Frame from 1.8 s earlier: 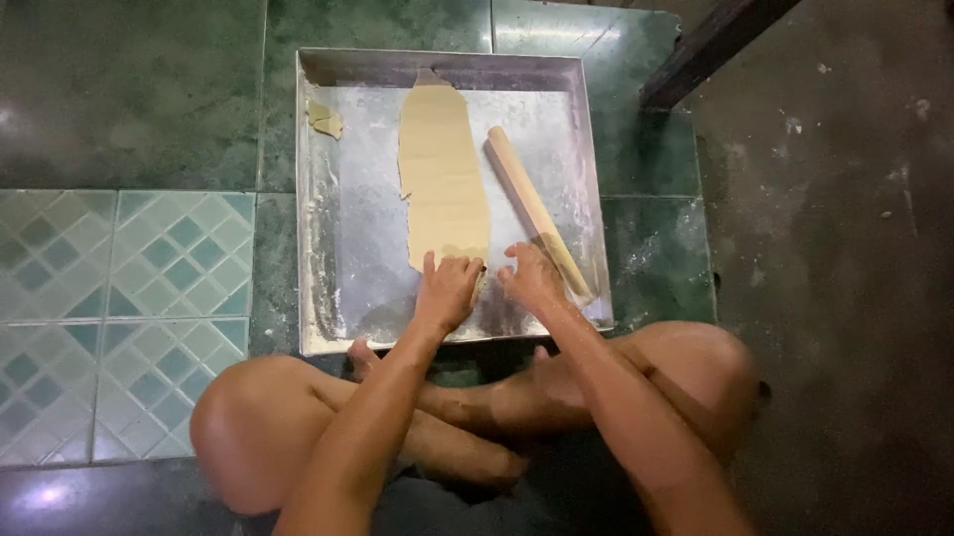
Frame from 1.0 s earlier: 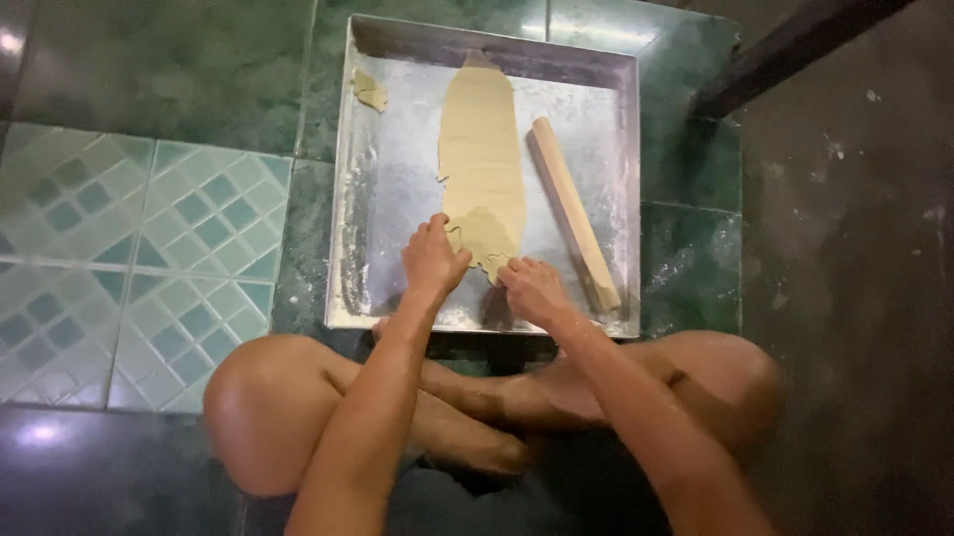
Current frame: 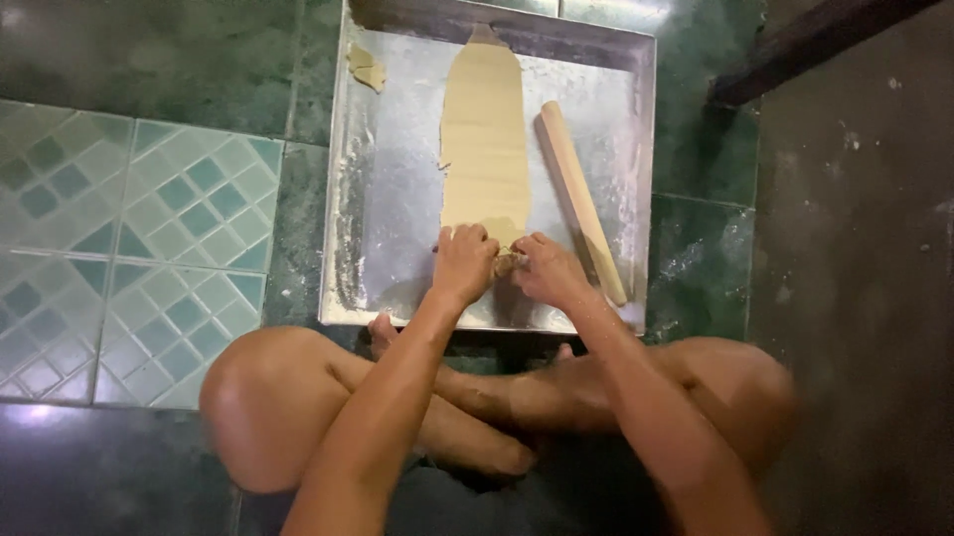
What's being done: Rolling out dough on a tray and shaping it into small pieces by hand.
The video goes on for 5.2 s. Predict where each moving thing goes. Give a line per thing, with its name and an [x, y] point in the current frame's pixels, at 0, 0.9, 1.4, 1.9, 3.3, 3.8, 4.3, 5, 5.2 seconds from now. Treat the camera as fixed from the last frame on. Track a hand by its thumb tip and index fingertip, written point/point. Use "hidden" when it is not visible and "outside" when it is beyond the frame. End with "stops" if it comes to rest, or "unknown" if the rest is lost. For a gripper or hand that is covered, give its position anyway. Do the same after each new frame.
small metal cookie cutter: [499, 250] [495, 248] [498, 248] [496, 247] [498, 244] hidden hidden [460, 254] [460, 254]
small cut-out dough piece: hidden hidden hidden hidden [500, 238] [415, 197] [401, 174] [379, 128] [373, 115]
left hand: [493, 257]/[491, 258] [487, 245]/[480, 242] [485, 243]/[477, 240] [484, 244]/[477, 238] [493, 256]/[494, 250] [323, 161]/[317, 149] [281, 69]/[266, 62] [271, 47]/[261, 41] [275, 49]/[259, 42]
right hand: [520, 274]/[519, 253] [518, 271]/[516, 262] [519, 275]/[511, 265] [519, 276]/[513, 267] [503, 243]/[505, 226] [446, 228]/[456, 207] [413, 183]/[411, 184] [404, 139]/[400, 144] [395, 118]/[384, 123]

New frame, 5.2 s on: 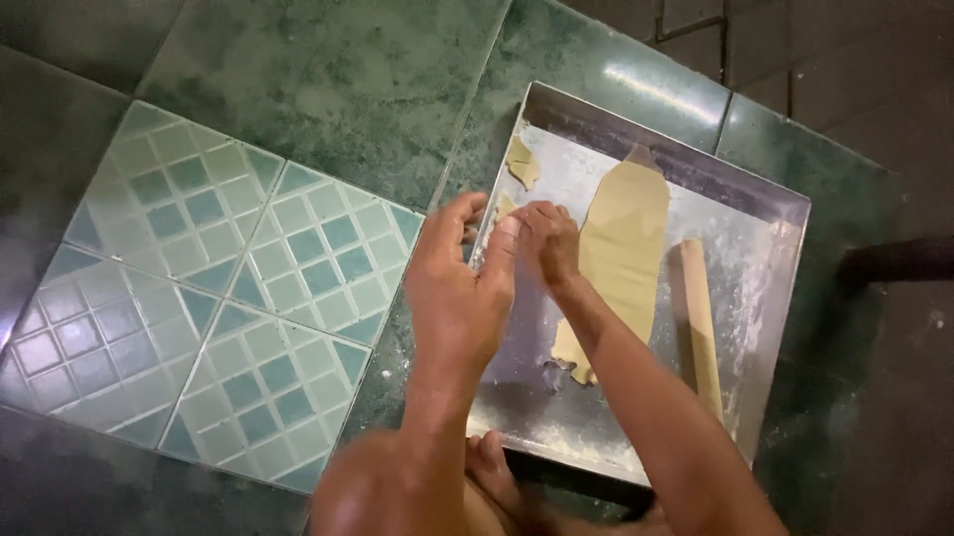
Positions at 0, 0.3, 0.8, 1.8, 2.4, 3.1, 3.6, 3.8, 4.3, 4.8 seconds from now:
small metal cookie cutter: [555, 372] [555, 372] [555, 372] [555, 372] [555, 372] [545, 379] [542, 364] [541, 363] [572, 383] [565, 379]
small cut-out dough piece: [505, 208] [504, 191] [506, 184] [510, 178] [514, 196] stops
left hand: [511, 224]/[484, 197] [513, 218]/[489, 192] [523, 217]/[499, 190] [528, 222]/[503, 196] [577, 297]/[553, 269] [553, 385]/[546, 355] [539, 373]/[536, 360] [535, 374]/[532, 365] [570, 401]/[563, 388] [561, 405]/[553, 396]
right hand: [525, 216]/[512, 217] [521, 203]/[514, 197] [509, 202]/[517, 193] [510, 194]/[518, 187] [590, 381]/[600, 372] [599, 424]/[597, 415] [601, 453]/[604, 444] [604, 430]/[603, 420] [586, 419]/[592, 397] [599, 399]/[593, 390]

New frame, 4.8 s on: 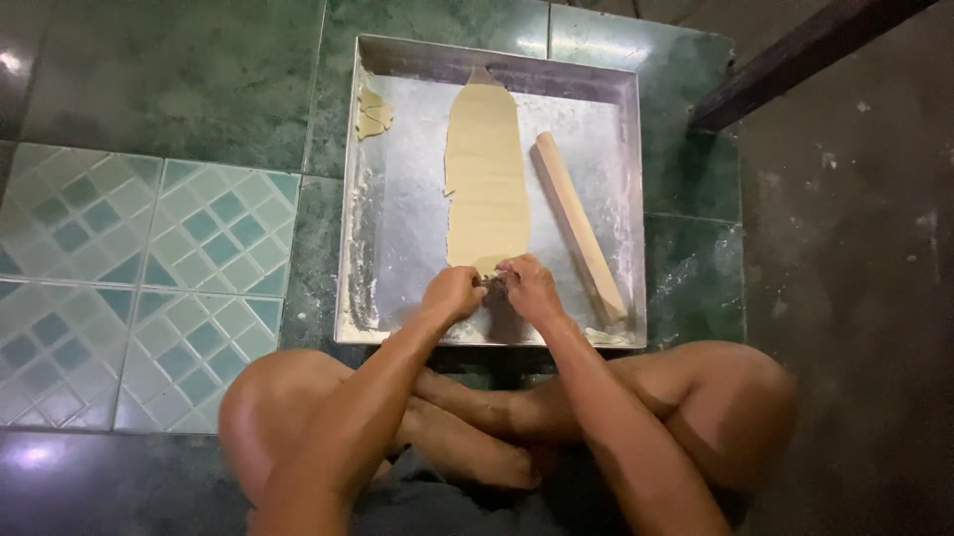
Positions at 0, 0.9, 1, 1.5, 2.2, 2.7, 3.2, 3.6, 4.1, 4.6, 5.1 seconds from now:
small metal cookie cutter: [486, 278] [487, 277] [488, 279] [495, 287] [504, 274] [511, 271] [511, 268] [512, 269] [552, 275] [556, 268] [552, 274]
left hand: [482, 295]/[476, 293] [476, 284]/[471, 286] [476, 285]/[471, 288] [475, 295]/[472, 296] [479, 278]/[476, 280] [499, 275]/[497, 272] [499, 271]/[497, 271] [499, 274]/[496, 276] [468, 282]/[470, 276] [402, 244]/[391, 233] [417, 243]/[407, 229]
right hand: [508, 277]/[500, 271] [503, 269]/[499, 265] [505, 266]/[498, 265] [516, 290]/[511, 281] [533, 276]/[534, 277] [528, 271]/[529, 271] [528, 269]/[527, 268] [531, 270]/[525, 272] [565, 275]/[561, 269] [520, 283]/[531, 282] [525, 290]/[522, 282]

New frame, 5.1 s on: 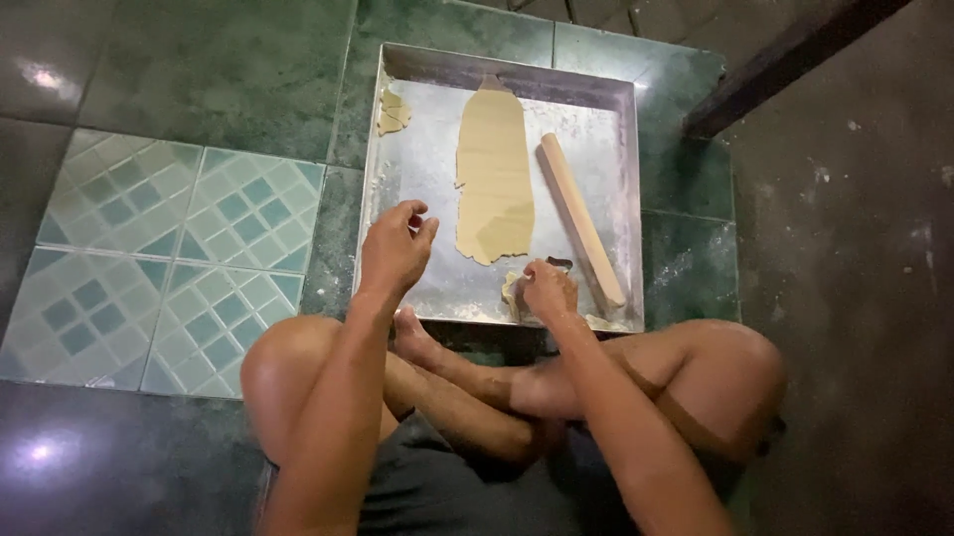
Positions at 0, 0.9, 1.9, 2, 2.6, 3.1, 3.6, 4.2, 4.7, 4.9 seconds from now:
wooden rolling pin: [583, 220] [583, 220] [583, 220] [583, 220] [583, 220] [583, 220] [577, 226] [568, 212] [500, 263] [497, 262]
thin ragged dough scrap: [511, 289] [518, 247] [495, 234] [494, 233] [490, 243] stops
left hand: [434, 225]/[425, 213] [438, 215]/[428, 203] [443, 205]/[437, 193] [442, 203]/[435, 191] [448, 201]/[439, 190] [445, 216]/[436, 204] [478, 261]/[473, 253] [489, 240]/[485, 232] [454, 242]/[438, 235] [455, 244]/[436, 233]
right hand: [531, 282]/[528, 275] [516, 252]/[515, 250] [492, 253]/[502, 253] [489, 245]/[501, 249] [535, 243]/[540, 244] [582, 293]/[588, 288] [583, 272]/[593, 264] [588, 260]/[591, 250] [546, 276]/[536, 258] [541, 278]/[534, 259]

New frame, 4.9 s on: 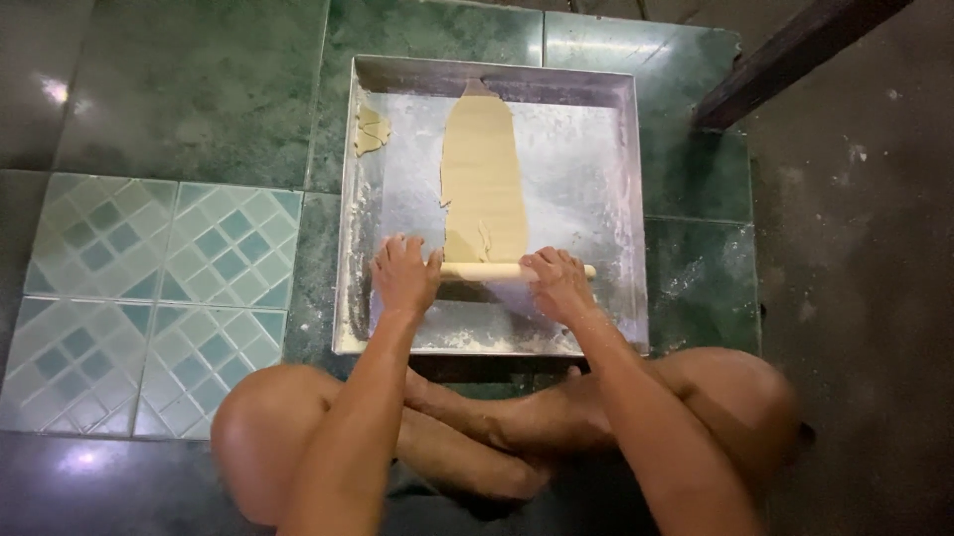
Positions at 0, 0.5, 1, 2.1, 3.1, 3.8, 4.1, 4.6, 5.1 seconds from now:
wooden rolling pin: [486, 271] [482, 261] [482, 244] [482, 225] [487, 252] [490, 209] [488, 195] [486, 195] [486, 231]
left hand: [440, 255]/[421, 245] [437, 247]/[416, 234] [433, 227]/[410, 201] [437, 203]/[411, 180] [451, 241]/[424, 223] [447, 170]/[420, 149] [447, 150]/[426, 134] [451, 150]/[434, 132] [454, 218]/[427, 195]
right hand: [533, 285]/[524, 265] [527, 246]/[537, 226] [520, 222]/[539, 199] [524, 196]/[540, 181] [520, 254]/[541, 228] [516, 173]/[540, 154] [517, 155]/[532, 141] [520, 156]/[536, 140] [518, 212]/[542, 194]

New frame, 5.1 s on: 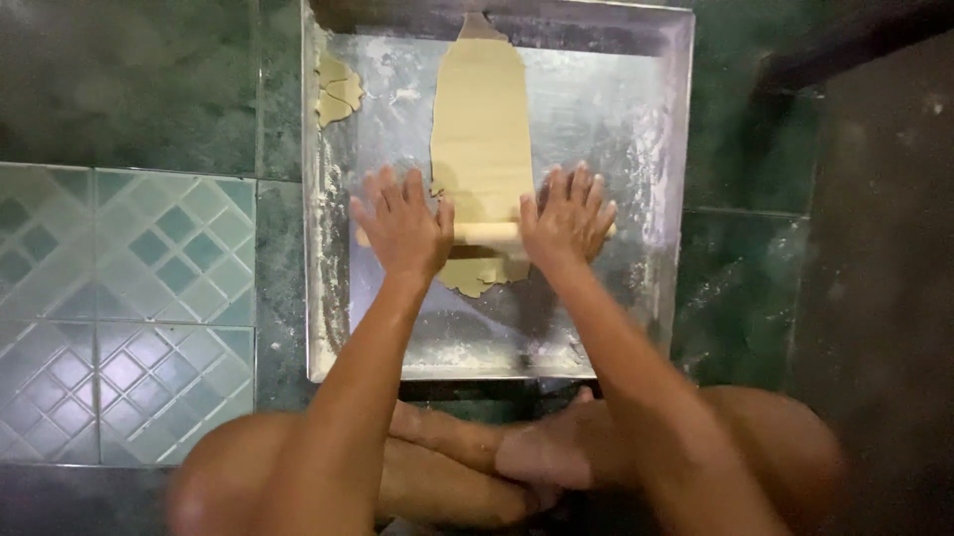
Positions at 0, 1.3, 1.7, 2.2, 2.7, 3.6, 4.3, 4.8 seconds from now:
wooden rolling pin: [486, 234] [494, 306] [486, 289] [488, 260] [492, 252] [508, 314] [502, 350] [504, 298]
left hand: [447, 204]/[412, 174] [437, 280]/[397, 277] [436, 249]/[399, 236] [437, 201]/[406, 189] [440, 173]/[412, 156] [452, 264]/[432, 239] [509, 393]/[488, 379] [453, 295]/[424, 286]
right hand: [527, 197]/[559, 173] [532, 315]/[560, 272] [532, 262]/[562, 234] [529, 219]/[559, 194] [529, 184]/[566, 154] [561, 274]/[588, 252] [532, 372]/[554, 327] [556, 315]/[559, 285]

